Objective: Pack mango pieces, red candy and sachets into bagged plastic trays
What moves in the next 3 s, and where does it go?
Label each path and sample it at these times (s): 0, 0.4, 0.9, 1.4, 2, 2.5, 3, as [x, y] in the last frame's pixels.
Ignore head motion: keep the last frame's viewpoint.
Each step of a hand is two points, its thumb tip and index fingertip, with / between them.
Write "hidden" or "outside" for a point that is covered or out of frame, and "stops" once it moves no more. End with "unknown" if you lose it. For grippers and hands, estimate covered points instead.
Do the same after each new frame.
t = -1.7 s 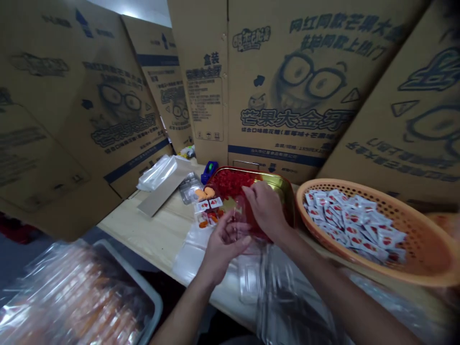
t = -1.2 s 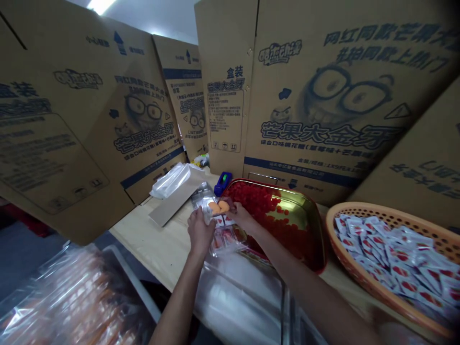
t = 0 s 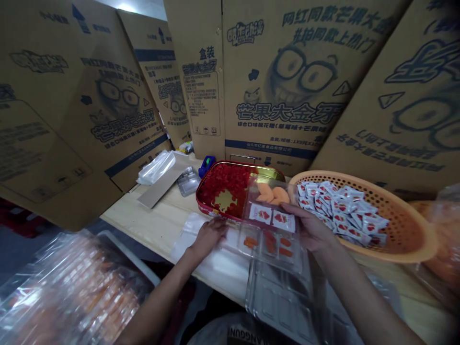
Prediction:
clear plastic compartment tray: [272, 220] [291, 234] [310, 235] [315, 236] [298, 191] [271, 194] [268, 206]
clear plastic tray lid: [272, 220] [291, 234] [310, 235] [315, 236] [298, 191] [271, 194] [268, 206]
clear plastic bag: [212, 249] [213, 254] [216, 249] [222, 249] [228, 255] [229, 258] [232, 268]
left hand: [226, 235]/[231, 229] [222, 240]/[228, 237] [218, 232]/[221, 228] [219, 223]/[216, 219] [233, 235]/[223, 224] [230, 232]/[221, 224] [233, 232]/[227, 224]
right hand: [279, 207]/[271, 203] [301, 219]/[293, 214] [322, 225]/[313, 216] [328, 226]/[323, 216] [324, 187]/[322, 177] [294, 189]/[295, 178] [285, 199]/[281, 186]

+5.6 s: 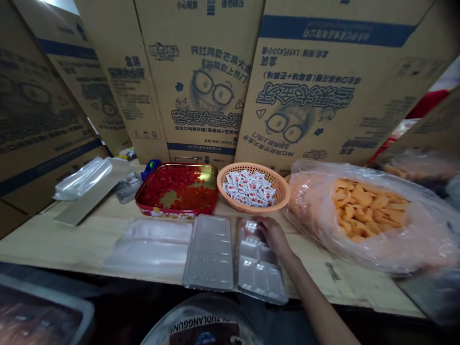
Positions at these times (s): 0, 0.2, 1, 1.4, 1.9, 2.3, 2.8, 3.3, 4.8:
clear plastic compartment tray: [259, 260] [260, 260] [271, 254] [271, 248] [266, 248] [268, 246] [272, 245] [268, 246] [247, 241]
orange mango pieces: hidden hidden hidden hidden hidden [354, 218] [370, 201] hidden [244, 212]
right hand: [259, 224]/[254, 222] [261, 224]/[256, 224] [292, 216]/[287, 210] [296, 218]/[295, 224] [325, 205]/[317, 205] [350, 221]/[344, 223] [365, 193]/[365, 198] unknown

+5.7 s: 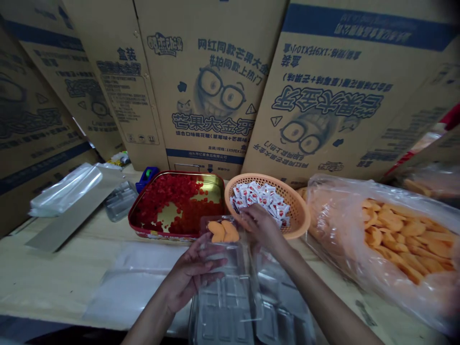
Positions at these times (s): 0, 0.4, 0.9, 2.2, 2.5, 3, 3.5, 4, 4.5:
clear plastic compartment tray: [227, 265] [201, 245] [190, 243] [157, 249] [158, 247] [153, 245] [138, 244] [137, 240] [138, 240]
orange mango pieces: [224, 231] [197, 221] [185, 218] [148, 224] [149, 223] [144, 223] [128, 224] stops
white and red sachet: hidden hidden [249, 191] [144, 247] [145, 246] [140, 246] [124, 248] [123, 244] [125, 243]
white and red sachet: hidden hidden hidden [243, 197] [184, 217] [161, 231] [146, 233] [144, 230] [145, 229]
orange-red gummy candy: hidden hidden hidden hidden hidden hidden hidden [184, 215] [150, 243]
left hand: [212, 265]/[210, 235] [188, 250]/[184, 226] [179, 246]/[176, 224] [143, 261]/[141, 231] [144, 260]/[143, 232] [138, 260]/[136, 230] [121, 262]/[120, 234] [121, 259]/[118, 230] [122, 257]/[120, 231]
right hand: [243, 215]/[238, 213] [236, 207]/[233, 201] [245, 196]/[245, 196] [244, 198]/[242, 201] [189, 205]/[192, 205] [168, 223]/[167, 223] [196, 229]/[192, 222] [182, 218]/[185, 216] [155, 231]/[155, 232]

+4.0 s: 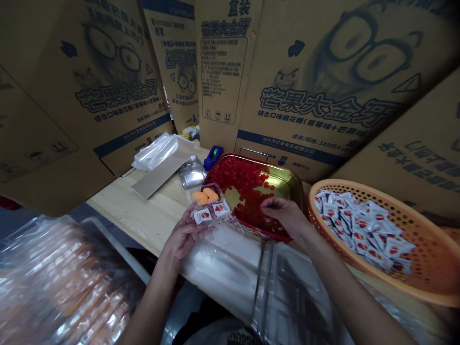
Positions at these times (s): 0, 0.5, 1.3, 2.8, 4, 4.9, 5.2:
clear plastic compartment tray: [214, 217] [214, 217] [212, 214] [206, 213] [213, 217] [222, 221] [226, 225]
orange mango pieces: [206, 196] [206, 196] [203, 195] [197, 194] [205, 198] [215, 201] [221, 203]
white and red sachet: [203, 216] [203, 215] [200, 213] [196, 212] [202, 216] [211, 219] [215, 223]
white and red sachet: [221, 209] [221, 208] [218, 206] [213, 205] [221, 211] [231, 215] [235, 220]
orange-red gummy candy: [262, 208] [231, 226] [229, 225] [224, 222] [231, 229] [240, 236] [244, 243]
orange-red gummy candy: hidden hidden [207, 239] [202, 234] [207, 240] [214, 244] [218, 248]
red gummy candy: hidden hidden hidden hidden [221, 238] [229, 243] [232, 249]
clear plastic tray lid: hidden hidden hidden hidden [287, 296] [295, 309] [250, 244]
left hand: [202, 229]/[197, 201] [203, 228]/[198, 202] [199, 225]/[195, 201] [195, 222]/[190, 201] [200, 228]/[196, 204] [209, 231]/[208, 208] [213, 226]/[214, 211]
right hand: [260, 210]/[262, 209] [237, 216]/[236, 216] [263, 228]/[262, 224] [245, 198]/[241, 199] [291, 232]/[287, 228] [307, 252]/[300, 250] [258, 201]/[257, 213]

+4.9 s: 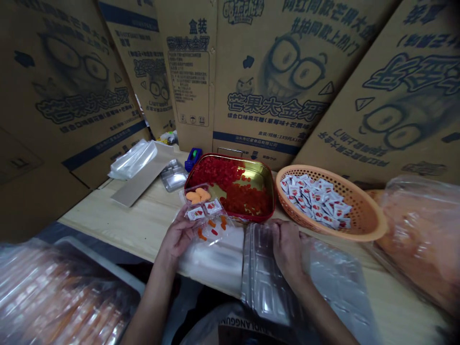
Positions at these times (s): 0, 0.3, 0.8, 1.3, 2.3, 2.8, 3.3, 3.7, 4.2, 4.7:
clear plastic compartment tray: [206, 213] [210, 216] [212, 218] [246, 225] [300, 236] [295, 219] [285, 184] [279, 187] [272, 198] [252, 223]
orange mango pieces: [198, 196] [204, 197] [201, 198] [238, 198] [302, 207] [306, 193] [309, 170] [303, 175] [290, 178] [262, 196]
white and red sachet: [196, 213] [200, 215] [201, 217] [233, 221] [286, 225] [284, 204] [276, 173] [271, 177] [262, 191] [240, 218]
white and red sachet: [213, 206] [218, 209] [218, 211] [255, 220] [313, 237] [309, 222] [292, 193] [286, 197] [282, 207] [263, 229]
orange-red gummy candy: [224, 222] [227, 227] [228, 230] [267, 249] [314, 273] [301, 251] hidden hidden hidden [260, 258]
orange-red gummy candy: [201, 234] [205, 237] [205, 239] [236, 251] [275, 251] [268, 225] hidden hidden hidden hidden
red gummy candy: [214, 231] [218, 235] [218, 238] [252, 254] [293, 265] [280, 239] hidden hidden hidden [244, 254]
clear plastic tray lid: [272, 271] [230, 225] [212, 218] [245, 225] [303, 237] [300, 221] [295, 186] [287, 189] [278, 200] [253, 224]
clear plastic bag: hidden hidden hidden [197, 246] [206, 249] [221, 253] [234, 258] [237, 263] [242, 280] [250, 280]
left hand: [196, 223]/[192, 203] [198, 218]/[198, 205] [200, 218]/[198, 205] [214, 212]/[224, 211] [209, 232]/[209, 220] [218, 228]/[212, 233] [236, 245]/[219, 244] [240, 246]/[222, 245] [240, 242]/[228, 240] [234, 232]/[230, 226]
right hand: [276, 224]/[273, 225] [234, 189]/[235, 199] [194, 185]/[199, 183] [251, 210]/[251, 205] [313, 224]/[312, 218] [314, 210]/[313, 204] [308, 185]/[310, 179] [302, 188]/[307, 182] [295, 196]/[297, 187] [273, 215]/[271, 197]

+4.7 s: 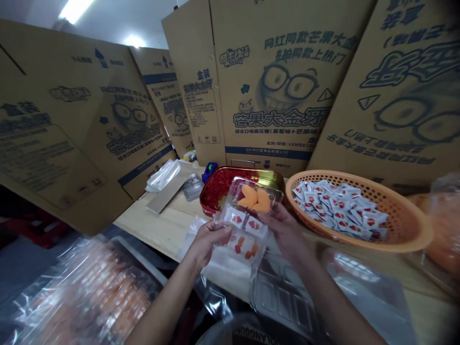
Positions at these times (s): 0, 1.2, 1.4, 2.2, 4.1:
clear plastic compartment tray: [246, 222] outside outside outside hidden
orange mango pieces: [254, 198] outside outside outside hidden
white and red sachet: [236, 218] outside outside hidden hidden
white and red sachet: [255, 227] outside outside hidden hidden
clear plastic tray lid: [246, 222] outside outside outside hidden
clear plastic bag: [230, 259] outside hidden outside hidden
left hand: [230, 230]/[230, 226] [146, 343]/[152, 305] outside outside unknown
right hand: [261, 213]/[263, 200] [156, 332]/[153, 316] outside outside outside

